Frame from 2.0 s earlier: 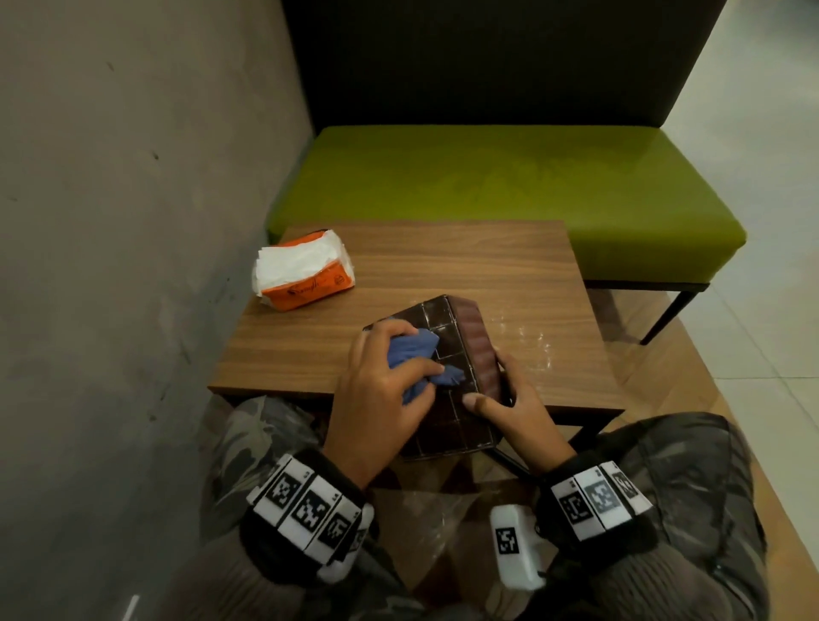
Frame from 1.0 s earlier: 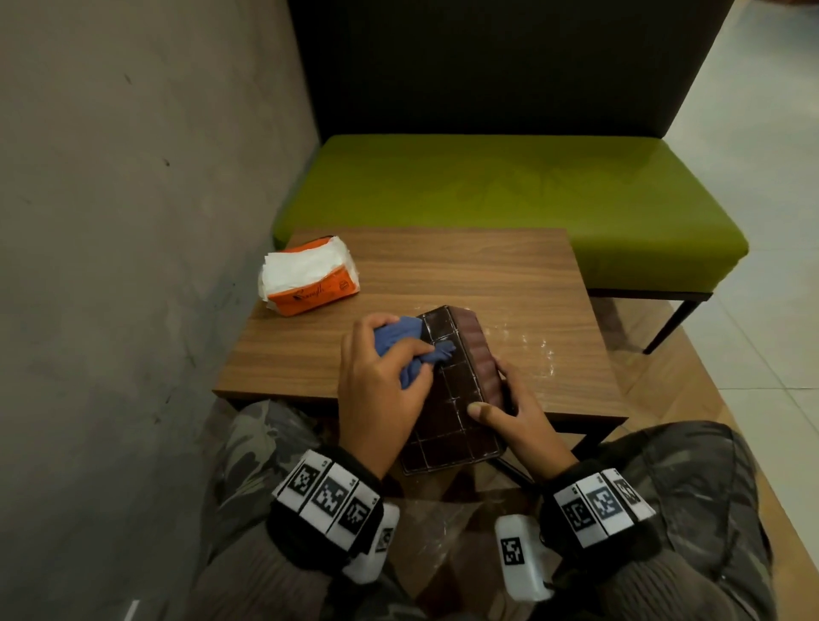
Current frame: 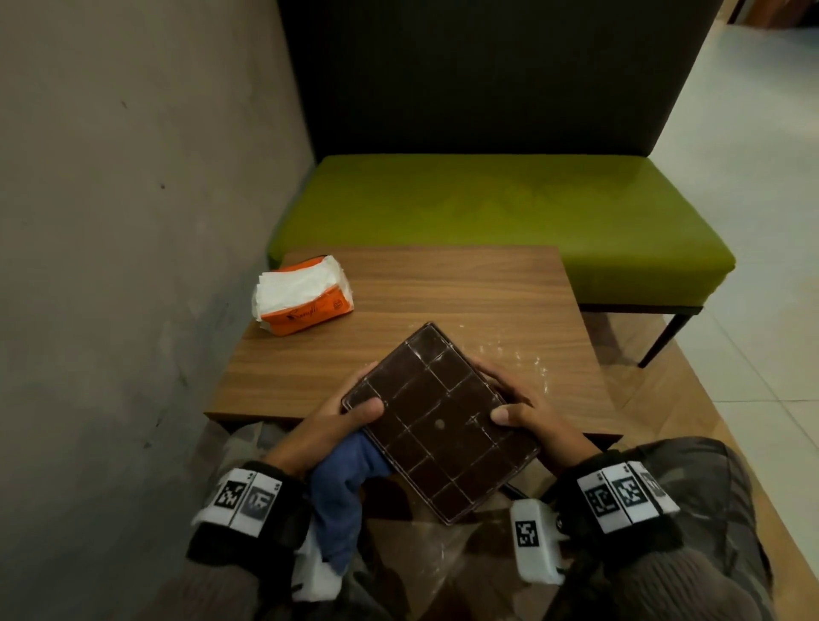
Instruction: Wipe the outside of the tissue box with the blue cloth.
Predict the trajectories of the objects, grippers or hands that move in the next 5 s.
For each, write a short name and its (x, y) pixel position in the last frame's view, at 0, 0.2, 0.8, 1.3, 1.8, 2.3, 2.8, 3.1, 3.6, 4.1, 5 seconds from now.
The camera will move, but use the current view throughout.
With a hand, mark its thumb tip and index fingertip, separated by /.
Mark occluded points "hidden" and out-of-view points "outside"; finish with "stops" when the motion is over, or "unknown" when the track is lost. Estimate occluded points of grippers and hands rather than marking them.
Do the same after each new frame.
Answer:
dark brown tissue box: (442, 420) (446, 396) (475, 369) (456, 372) (452, 377) (458, 384) (460, 377) (459, 385) (463, 382) (474, 371) (475, 384)
dark brown box lid: (440, 423) (445, 395) (473, 368) (450, 372) (435, 381) (441, 386) (441, 382) (438, 392) (444, 387) (465, 365) (451, 385)
blue cloth: (342, 489) (371, 473) (350, 427) (368, 390) (368, 375) (379, 380) (389, 386) (381, 383) (396, 407) (383, 396) (435, 382)
left hand: (383, 410)/(390, 373) (399, 387)/(397, 370) (360, 391)/(357, 351) (381, 369)/(365, 350) (377, 371)/(370, 359) (388, 386)/(387, 359) (400, 401)/(400, 357) (393, 400)/(393, 365) (409, 419)/(411, 392) (392, 410)/(390, 373) (445, 381)/(452, 356)
right hand: (488, 411)/(467, 355) (516, 374)/(503, 327) (506, 396)/(518, 351) (497, 393)/(512, 349) (478, 405)/(509, 357) (485, 411)/(512, 359) (482, 409)/(519, 352) (474, 420)/(520, 360) (489, 412)/(528, 356) (504, 394)/(531, 356) (479, 415)/(529, 365)

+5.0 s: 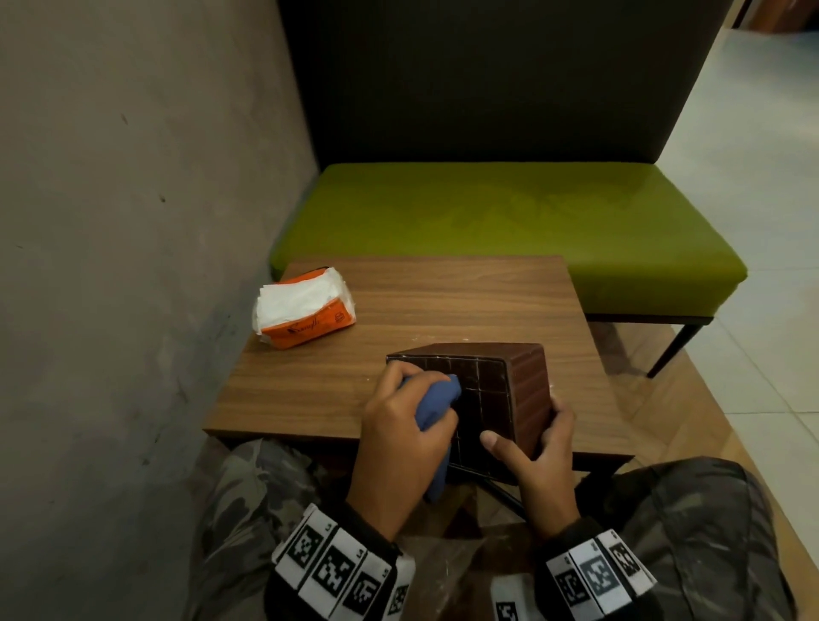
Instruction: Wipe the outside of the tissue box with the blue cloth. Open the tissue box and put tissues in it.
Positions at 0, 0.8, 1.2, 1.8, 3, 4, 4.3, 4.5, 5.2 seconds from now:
dark brown tissue box: (480, 407) (442, 393) (450, 394) (501, 375) (524, 362) stops
dark brown box lid: (454, 410) (427, 400) (439, 394) (501, 363) (528, 350) stops
blue cloth: (438, 407) (492, 404) (471, 411) (360, 417) (425, 469) (410, 424) (345, 373) (327, 327) (333, 377)
left hand: (448, 406)/(456, 380) (503, 425)/(512, 374) (480, 426)/(480, 376) (352, 387)/(333, 365) (430, 466)/(423, 390) (355, 356)/(366, 359) (277, 321)/(281, 319) (261, 304)/(263, 294) (288, 354)/(297, 338)
right hand: (484, 441)/(536, 387) (475, 441)/(511, 380) (480, 416)/(508, 389) (533, 381)/(533, 382) (439, 435)/(439, 435) (505, 403)/(495, 399) (426, 344)/(425, 351) (404, 317)/(395, 317) (392, 359)/(388, 363)

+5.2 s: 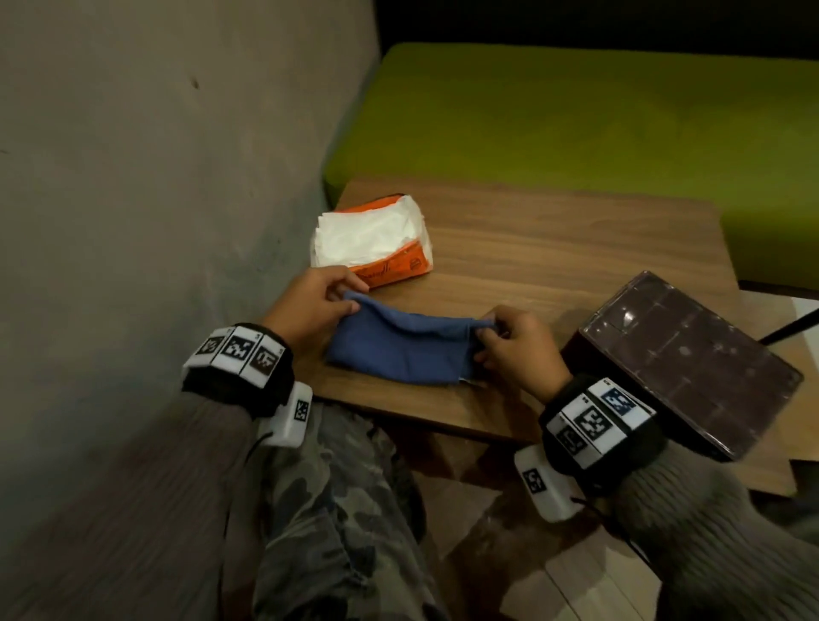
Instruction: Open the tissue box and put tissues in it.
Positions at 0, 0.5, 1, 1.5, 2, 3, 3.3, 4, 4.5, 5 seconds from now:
dark brown tissue box: (678, 371) (678, 371) (678, 371) (619, 359) (616, 367) (603, 365) (603, 365) (620, 357) (622, 347) (617, 345)
dark brown box lid: (688, 356) (688, 356) (688, 356) (624, 337) (628, 355) (660, 251) (628, 175) (618, 260) stops
stack of white tissues: (367, 233) (367, 233) (367, 233) (367, 233) (367, 233) (367, 233) (367, 233) (367, 233) (367, 233) (387, 233)
left hand: (353, 308)/(365, 290) (408, 310)/(417, 281) (577, 377)/(565, 289) (569, 383)/(574, 271) (580, 403)/(557, 269) (562, 223)/(554, 216) (540, 194)/(533, 200) (482, 220)/(493, 217) (378, 258)/(380, 236) (378, 266)/(382, 236)
right hand: (483, 331)/(479, 337) (481, 314)/(478, 299) (592, 342)/(625, 247) (575, 374)/(570, 250) (583, 389)/(555, 259) (693, 326)/(657, 263) (731, 282)/(699, 244) (686, 319)/(661, 313) (616, 319)/(642, 257) (612, 336)/(635, 282)

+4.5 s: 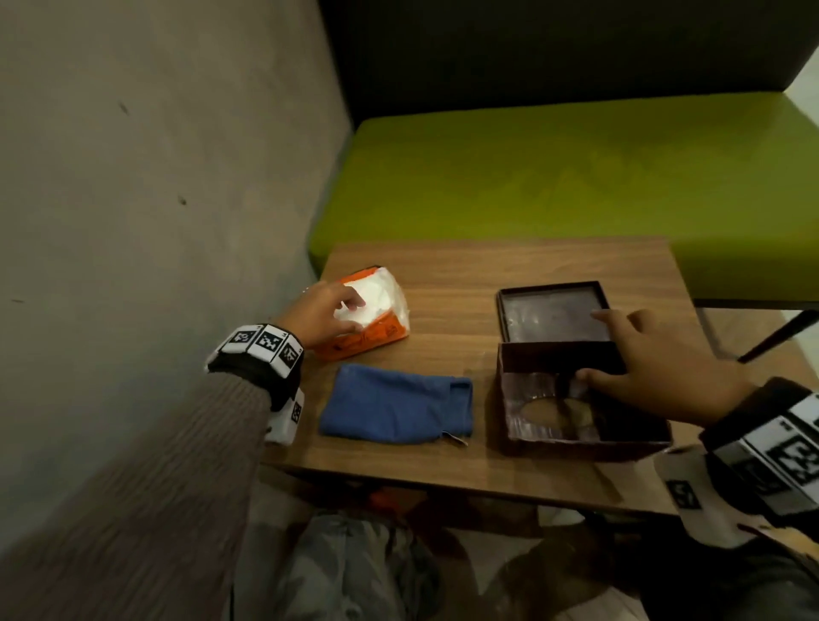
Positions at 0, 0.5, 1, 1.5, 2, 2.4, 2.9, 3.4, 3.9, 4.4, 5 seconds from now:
stack of white tissues: (365, 300) (365, 304) (368, 301) (364, 296) (348, 289) (434, 302) (522, 381) (543, 422) (574, 393) (548, 407) (585, 369)
left hand: (359, 329)/(359, 308) (360, 334)/(362, 306) (361, 314)/(359, 311) (349, 301)/(347, 295) (325, 259)/(321, 256) (394, 288)/(410, 280) (468, 365)/(503, 358) (527, 383)/(515, 357) (516, 379)/(515, 364) (515, 390)/(516, 371) (526, 364)/(525, 333)
right hand: (573, 372)/(591, 309) (575, 385)/(591, 330) (618, 353)/(588, 338) (619, 356)/(589, 335) (580, 359)/(583, 316) (494, 327)/(512, 301) (537, 364)/(518, 360) (533, 383)/(503, 378) (580, 352)/(559, 346) (600, 351)/(571, 348) (634, 372)/(639, 330)

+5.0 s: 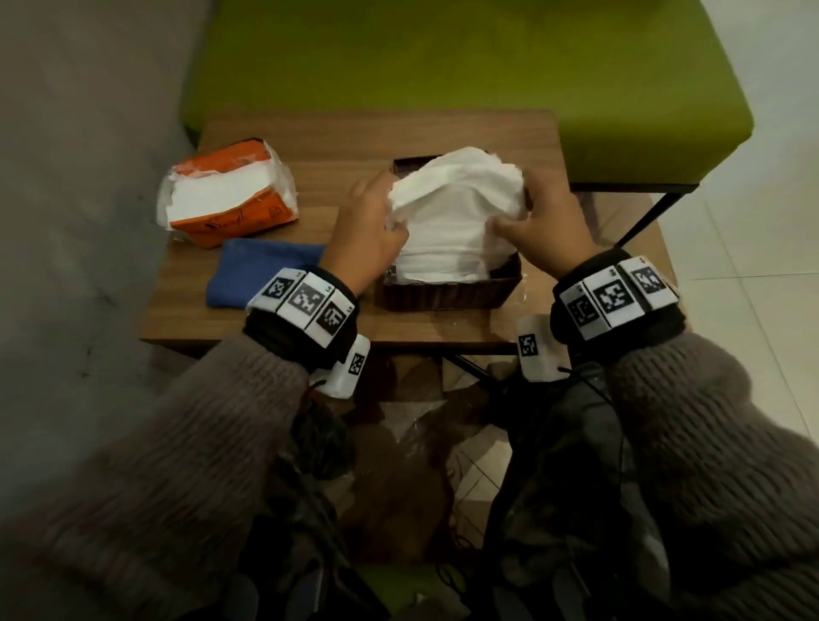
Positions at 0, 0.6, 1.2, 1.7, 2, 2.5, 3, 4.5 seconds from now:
stack of white tissues: (453, 218) (445, 252) (441, 257) stops
stack of white tissues: (220, 191) (220, 191) (220, 191) (241, 189) (245, 189) (248, 188) (219, 180) (367, 306)
left hand: (400, 216)/(401, 187) (415, 239)/(417, 197) (271, 175)/(281, 170) (249, 223)/(248, 195) (241, 210)/(246, 196) (249, 211)/(246, 193) (208, 164)/(208, 154) (353, 285)/(343, 259)
right hand: (493, 216)/(502, 179) (479, 254)/(493, 205) (410, 333)/(418, 285) (412, 313)/(415, 284) (412, 314)/(417, 279) (299, 298)/(308, 254) (282, 301)/(292, 238) (418, 261)/(429, 264)

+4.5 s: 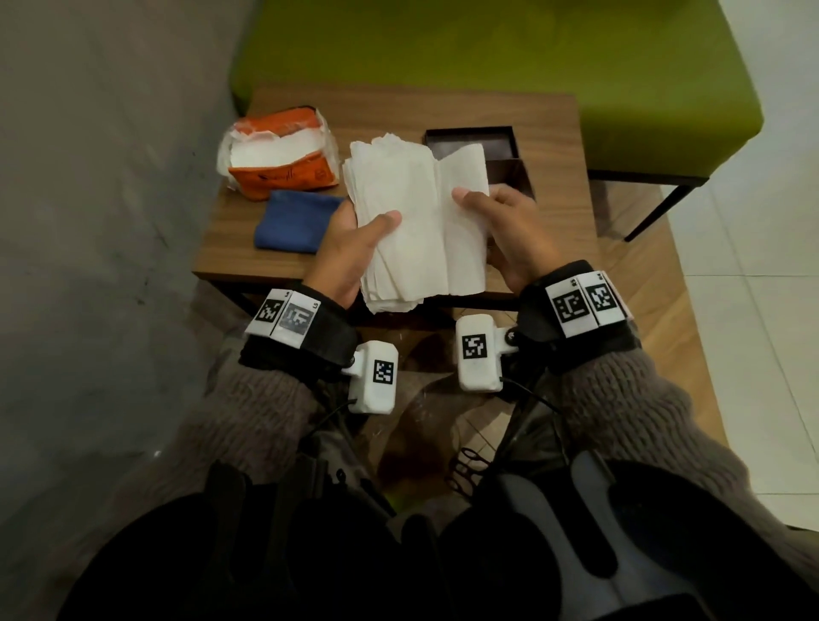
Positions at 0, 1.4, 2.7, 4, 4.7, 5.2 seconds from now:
stack of white tissues: (412, 223) (434, 228) (476, 173) (470, 201) stops
stack of white tissues: (275, 149) (275, 149) (275, 149) (275, 149) (308, 136) (296, 112)
left hand: (396, 214)/(388, 193) (448, 216)/(447, 196) (434, 180)/(409, 147) (282, 139)/(283, 136) (295, 165)/(288, 160) (275, 114)/(271, 105)
right hand: (455, 192)/(463, 199) (446, 178)/(425, 191) (516, 180)/(532, 154) (427, 223)/(438, 231) stops

